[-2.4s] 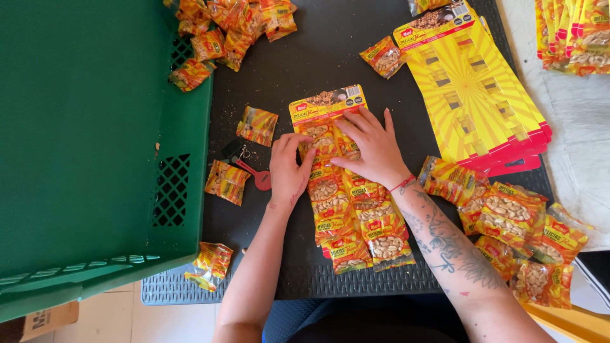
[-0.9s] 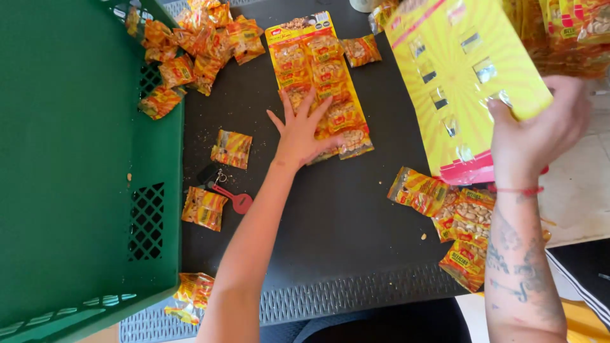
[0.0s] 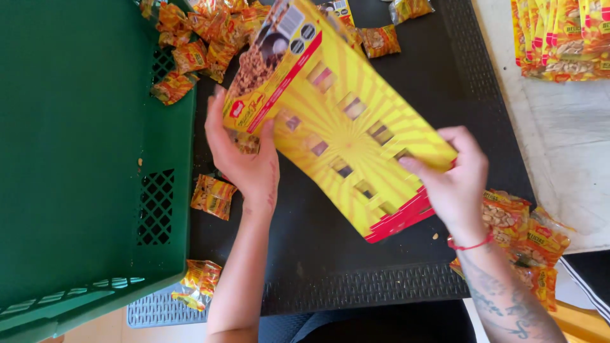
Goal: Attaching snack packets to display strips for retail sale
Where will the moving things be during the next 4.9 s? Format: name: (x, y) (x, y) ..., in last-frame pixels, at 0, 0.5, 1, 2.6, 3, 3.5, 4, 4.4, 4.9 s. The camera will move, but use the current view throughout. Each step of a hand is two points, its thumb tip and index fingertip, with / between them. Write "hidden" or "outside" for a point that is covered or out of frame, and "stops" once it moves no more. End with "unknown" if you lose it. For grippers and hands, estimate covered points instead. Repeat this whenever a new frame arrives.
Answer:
stack of empty yellow display cards: (338, 129) (332, 158) (333, 136) (297, 120) (283, 156) (298, 166) (308, 174) (319, 178) (309, 175)
left hand: (266, 118)/(215, 94) (202, 177)/(198, 156) (240, 193)/(263, 164) (279, 246)/(275, 239) (215, 174)/(241, 152) (249, 183)/(267, 162) (229, 126)/(264, 123) (246, 110)/(264, 115) (298, 116)/(286, 97)
right hand: (402, 159)/(431, 141) (414, 165)/(441, 146) (391, 107)/(420, 72) (325, 181)/(323, 160) (345, 205)/(345, 183) (304, 131)/(331, 69) (326, 120)/(338, 120) (328, 126)/(340, 134) (318, 138)/(317, 124)

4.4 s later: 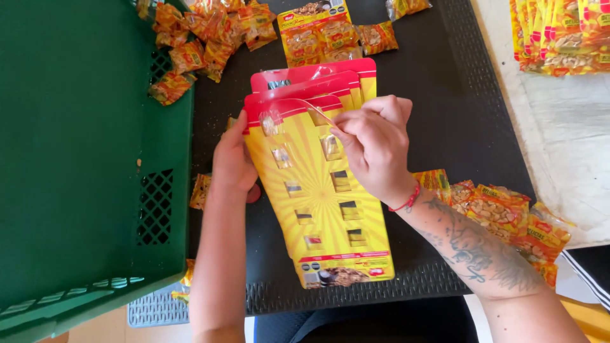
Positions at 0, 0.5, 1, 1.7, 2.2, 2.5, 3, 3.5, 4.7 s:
stack of empty yellow display cards: (319, 176) (308, 175) (306, 137) (299, 139) (262, 123) (268, 144) (158, 62) (254, 62) (451, 96)
single yellow display card with windows: hidden hidden (319, 199) (302, 222) (275, 180) (289, 250) (393, 97) (321, 217) (228, 210)
left hand: (246, 109)/(264, 114) (298, 114)/(286, 95) (300, 99)/(303, 105) (264, 81)/(273, 61) (212, 81)/(213, 64) (236, 103)/(228, 58) (115, 51)/(64, 35) (225, 134)/(205, 116) (215, 245)/(213, 240)
right hand: (328, 124)/(340, 132) (318, 136)/(317, 122) (332, 146)/(330, 143) (354, 250)/(331, 231) (321, 171)/(319, 128) (334, 192)/(333, 184) (475, 98)/(489, 90) (360, 108)/(375, 58) (328, 125)/(320, 99)

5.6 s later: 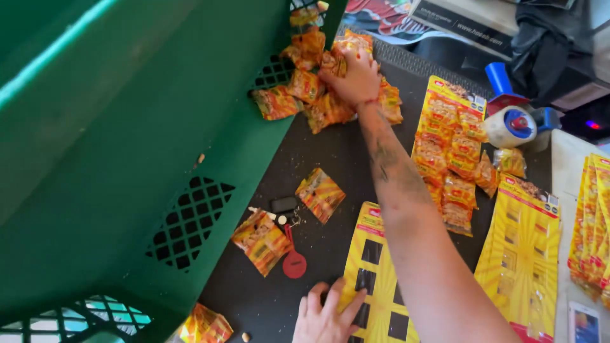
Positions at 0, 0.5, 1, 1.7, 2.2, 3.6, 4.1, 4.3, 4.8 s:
single yellow display card with windows: (381, 286) (375, 299) (386, 288) stops
orange peanut packet: hidden (372, 117) (379, 325) outside outside stops
orange peanut packet: hidden hidden hidden hidden hidden (362, 165) outside outside outside
orange peanut packet: (327, 112) (300, 145) stops
left hand: (352, 332)/(364, 290) (350, 303)/(361, 280) (365, 319)/(357, 283) outside outside (359, 171)/(352, 186) outside (351, 331)/(346, 331) (360, 230)/(365, 219)
right hand: (319, 74)/(338, 55) (365, 113)/(371, 114) (366, 320)/(395, 279) outside outside outside outside (368, 336)/(369, 342) outside/(345, 340)

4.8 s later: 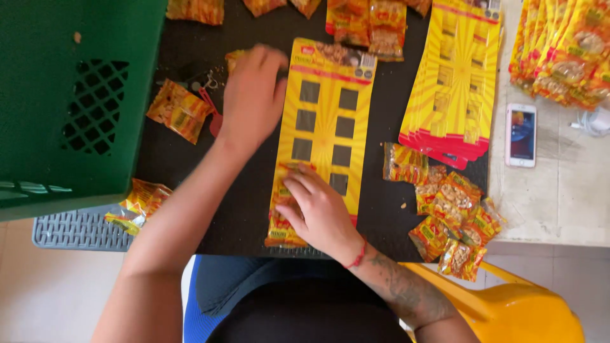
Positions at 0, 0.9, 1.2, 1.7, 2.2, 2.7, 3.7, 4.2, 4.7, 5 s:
orange peanut packet: hidden (301, 189) (298, 172) (295, 156) (301, 159) stops
orange peanut packet: (306, 6) (306, 6) (306, 6) outside (337, 118) (332, 113) (304, 132) (310, 143) (305, 131) (301, 129)
orange peanut packet: hidden hidden hidden outside outside outside outside outside outside (283, 54)
left hand: (281, 80)/(281, 65) (306, 190)/(295, 165) (295, 146)/(287, 147) (294, 21)/outside (328, 105)/(318, 97) (310, 125)/(302, 102) (302, 113)/(301, 97) (319, 143)/(314, 121) (309, 106)/(305, 92) (286, 79)/(261, 49)
right hand: (277, 201)/(281, 180) (311, 170)/(308, 166) (309, 149)/(308, 145) (288, 155)/(294, 156) (329, 131)/(344, 107) (353, 116)/(354, 112) (316, 120)/(326, 113) (249, 24)/outside outside (307, 50)/(303, 50)

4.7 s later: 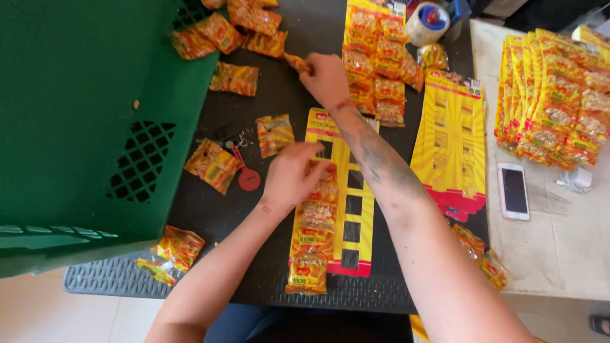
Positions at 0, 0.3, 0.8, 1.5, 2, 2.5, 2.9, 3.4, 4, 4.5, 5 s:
orange peanut packet: (297, 63) (304, 119) (320, 144) (321, 154) stops
orange peanut packet: (234, 79) (234, 79) (234, 79) (234, 79) (245, 65) (376, 191) (354, 269) (356, 267) (346, 267) (344, 266) (349, 269)
orange peanut packet: (219, 32) (219, 32) (219, 32) (219, 32) (219, 32) (219, 32) (219, 32) (219, 32) (219, 32) (219, 32) (307, 91)
left hand: (326, 162)/(322, 150) (306, 139)/(285, 115) (306, 140)/(312, 146) (281, 120)/(281, 124) (244, 72)/(244, 62) (330, 193)/(341, 182) (296, 211)/(308, 204) (297, 214)/(307, 208) (342, 243)/(335, 243) (283, 94)/(273, 69) (293, 105)/(288, 108)
right hand: (307, 74)/(311, 72) (324, 117)/(320, 116) (345, 165)/(335, 163) (327, 135)/(329, 130) (301, 164)/(326, 119) (401, 189)/(409, 188) (347, 270)/(348, 274) (343, 240)/(353, 243) (359, 249)/(367, 241) (330, 281)/(333, 245) (376, 239)/(363, 221)

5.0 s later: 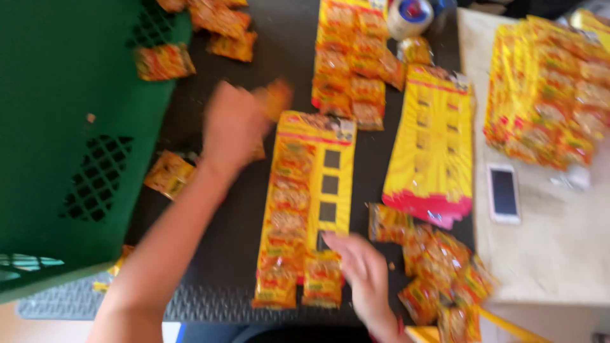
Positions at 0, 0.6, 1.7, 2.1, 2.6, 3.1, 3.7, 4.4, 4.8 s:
orange peanut packet: (272, 98) (330, 250) (323, 247) (324, 250) (326, 253) stops
orange peanut packet: (232, 46) (232, 46) (232, 46) (274, 87) (323, 258) (325, 215) (326, 219) stops
orange peanut packet: (225, 21) (225, 21) (225, 21) (225, 21) (225, 21) (225, 21) (280, 73) (346, 245) (329, 199)
left hand: (259, 113)/(253, 117) (327, 255)/(335, 241) (275, 118)/(269, 103) (260, 78)/(260, 62) (316, 244)/(317, 235) (312, 174)/(309, 165) (261, 75)/(266, 75) (323, 255)/(316, 241) (269, 239)/(270, 236)
right hand: (344, 258)/(333, 237) (347, 244)/(362, 226) (313, 271)/(312, 237) (327, 256)/(327, 239) (329, 243)/(330, 240) (329, 203)/(335, 202) (342, 202)/(334, 203) (368, 218)/(368, 221) (328, 176)/(333, 173)

